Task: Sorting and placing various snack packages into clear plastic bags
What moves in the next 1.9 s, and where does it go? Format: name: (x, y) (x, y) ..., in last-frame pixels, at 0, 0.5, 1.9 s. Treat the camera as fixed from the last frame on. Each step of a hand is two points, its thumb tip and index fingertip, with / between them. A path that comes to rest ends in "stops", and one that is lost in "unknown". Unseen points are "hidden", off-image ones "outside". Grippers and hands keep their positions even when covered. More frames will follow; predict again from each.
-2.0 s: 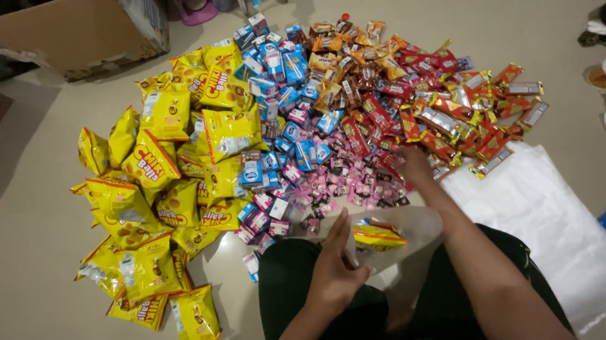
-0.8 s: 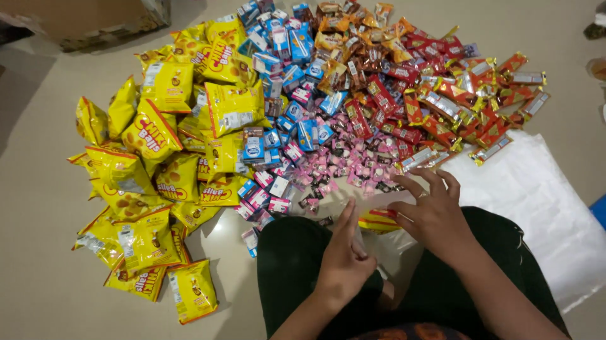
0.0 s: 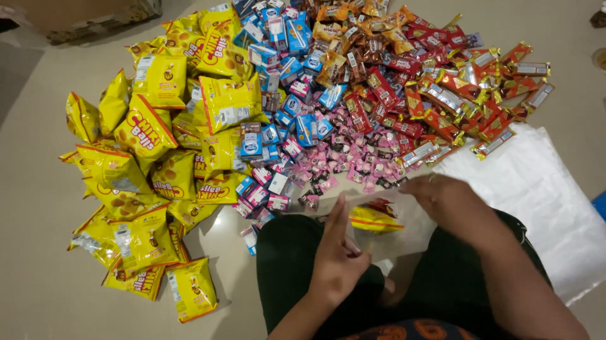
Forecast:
clear plastic bag with snacks: (388, 222) (376, 207) (385, 231)
yellow Chiki Balls packet: (375, 220) (363, 203) (367, 230)
red snack packet: (381, 205) hidden (371, 214)
left hand: (369, 253)/(345, 201) (354, 229)/(338, 183) (288, 233)/(278, 190)
right hand: (414, 194)/(402, 189) (360, 91)/(353, 67) (426, 218)/(415, 206)

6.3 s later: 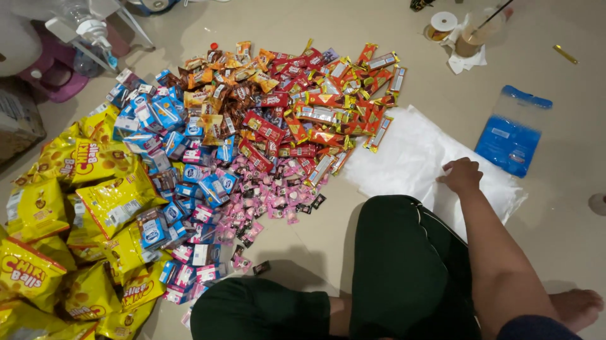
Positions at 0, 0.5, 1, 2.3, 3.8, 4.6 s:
clear plastic bag: (431, 165) (399, 167) (316, 258) (286, 261) (284, 235) (266, 253)
orange and gold wafer bar: (319, 170) (319, 170) (319, 170) (319, 170) (275, 221) (276, 254)
right hand: (439, 177)/(445, 168) (416, 187)/(411, 182) (342, 231)/(318, 219) (292, 230)/(295, 231) (277, 234)/(285, 225) (286, 244)/(281, 223)

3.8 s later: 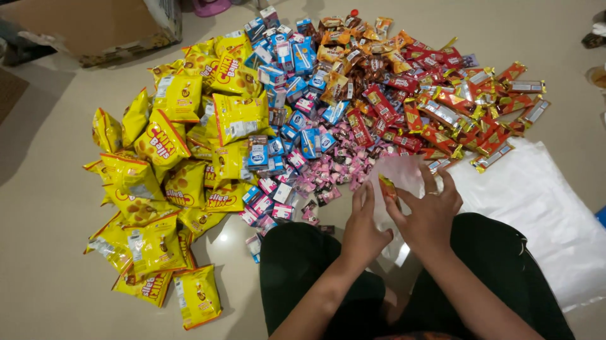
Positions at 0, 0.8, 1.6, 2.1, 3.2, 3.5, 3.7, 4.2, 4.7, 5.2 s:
clear plastic bag: (398, 203) (372, 212) (371, 213) (344, 208) (346, 198) (344, 207) (341, 211) (345, 227) (341, 223) (339, 217)
orange and gold wafer bar: (388, 188) (379, 217) (382, 220) (385, 221) hidden hidden hidden hidden hidden hidden
blue and brown milk carton: (258, 152) (258, 152) (291, 176) (378, 184) (435, 191) (439, 194) (376, 213) (362, 231) (345, 227) (326, 219)
left hand: (391, 235)/(369, 185) (342, 217)/(334, 181) (300, 192)/(281, 179) (308, 189)/(297, 173) (341, 199)/(363, 182) (365, 233)/(388, 218) (365, 243)/(379, 233) (341, 259)/(349, 256) (320, 231)/(320, 224) (306, 234)/(308, 216)
right hand: (390, 200)/(398, 196) (397, 211)/(395, 192) (388, 211)/(380, 187) (384, 185)/(391, 184) (435, 209)/(436, 176) (434, 217)/(436, 182) (380, 234)/(387, 197) (358, 247)/(364, 218) (352, 232)/(353, 214) (336, 212)/(335, 210)

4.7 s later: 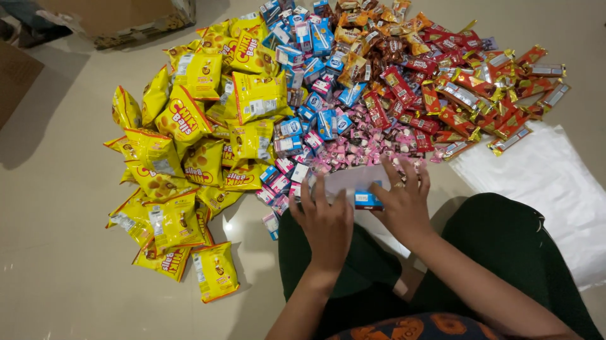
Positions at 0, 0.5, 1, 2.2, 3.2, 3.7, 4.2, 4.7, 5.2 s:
clear plastic bag: (362, 194) (357, 192) (359, 202) (392, 203) (382, 190) (371, 195) (366, 195) (360, 205) (372, 205)
blue and brown milk carton: (365, 199) (342, 196) (349, 188) (368, 202) hidden hidden hidden hidden hidden
small dark candy: hidden (418, 176) (418, 176) (413, 181) (450, 152) (377, 162) (364, 196) hidden hidden
left hand: (342, 199)/(344, 192) (326, 205)/(328, 188) (331, 200)/(333, 178) (355, 215)/(359, 179) (358, 198)/(349, 158) (356, 200)/(345, 157) (351, 206)/(345, 161) (336, 200)/(332, 165) (348, 214)/(344, 176)
right hand: (371, 204)/(373, 186) (352, 189)/(351, 187) (367, 190)/(372, 187) (415, 185)/(416, 180) (446, 151)/(453, 152) (376, 175)/(379, 162) (377, 182)/(380, 171) (416, 201)/(417, 201) (407, 246)/(409, 243)

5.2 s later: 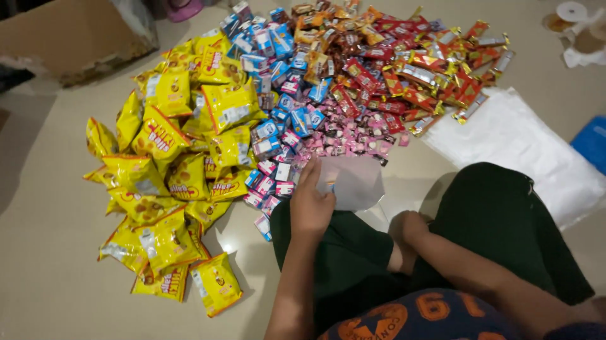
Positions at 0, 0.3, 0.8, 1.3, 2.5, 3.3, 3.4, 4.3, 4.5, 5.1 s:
clear plastic bag: (350, 184) (351, 196) (356, 176) (347, 189) (359, 159) (342, 137) (346, 136) (339, 163) stops
small pink candy: hidden (375, 160) (391, 143) hidden hidden hidden hidden hidden hidden hidden
yellow Chiki Balls packet: (134, 176) (134, 176) (134, 176) (134, 176) (112, 171) (293, 174) (300, 175) (380, 71) (362, 101) (336, 163)
left hand: (330, 196)/(320, 162) (336, 206)/(322, 171) (339, 205)/(324, 156) (329, 203)/(309, 156) (144, 166)/(107, 171) (310, 198)/(280, 163) (316, 201)/(290, 170) (328, 135)/(318, 123) (319, 146)/(317, 125) (321, 168)/(309, 143)
right hand: (398, 225)/(399, 223) (375, 177)/(370, 164) (387, 150)/(387, 147) (347, 168)/(342, 158) (407, 163)/(396, 155) (315, 198)/(307, 144) (316, 207)/(309, 144) (396, 90)/(407, 76) (378, 115)/(396, 97) (348, 170)/(351, 144)

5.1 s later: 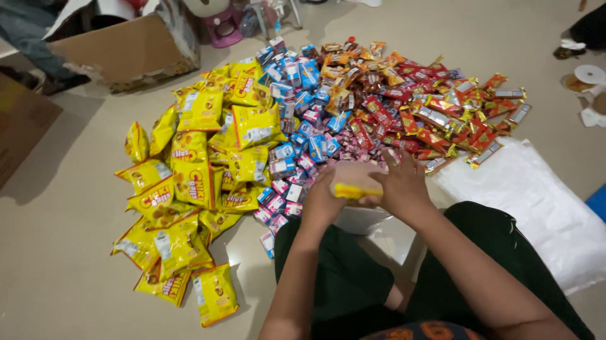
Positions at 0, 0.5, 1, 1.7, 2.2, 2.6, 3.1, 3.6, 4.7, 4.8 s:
clear plastic bag: (360, 196) (368, 186) (390, 199) (374, 182) (362, 171) (372, 180) (372, 175) (365, 181) (365, 186) (361, 175)
yellow Chiki Balls packet: (358, 192) (362, 176) (374, 151) (352, 163) (352, 152) (350, 141) (352, 134) (337, 148) (328, 165) (329, 161)
orange and gold wafer bar: hidden hidden (436, 147) (374, 185) (361, 185) (351, 185) hidden hidden hidden hidden
red wafer packet: (379, 112) (379, 112) (379, 112) (379, 112) (379, 112) (379, 112) (375, 108) (415, 115) (349, 178) (348, 174)
left hand: (344, 194)/(335, 170) (343, 191)/(336, 161) (359, 214)/(358, 172) (357, 206)/(347, 164) (349, 178)/(336, 148) (349, 189)/(339, 155) (348, 205)/(344, 161) (346, 216)/(342, 172) (351, 197)/(328, 166) (346, 192)/(328, 162)
right hand: (368, 201)/(374, 176) (432, 136)/(428, 126) (429, 148)/(437, 147) (383, 191)/(378, 171) (382, 158)/(375, 153) (410, 129)/(414, 119) (378, 134)/(373, 113) (418, 133)/(427, 119) (411, 186)/(404, 176) (419, 171)/(415, 162)

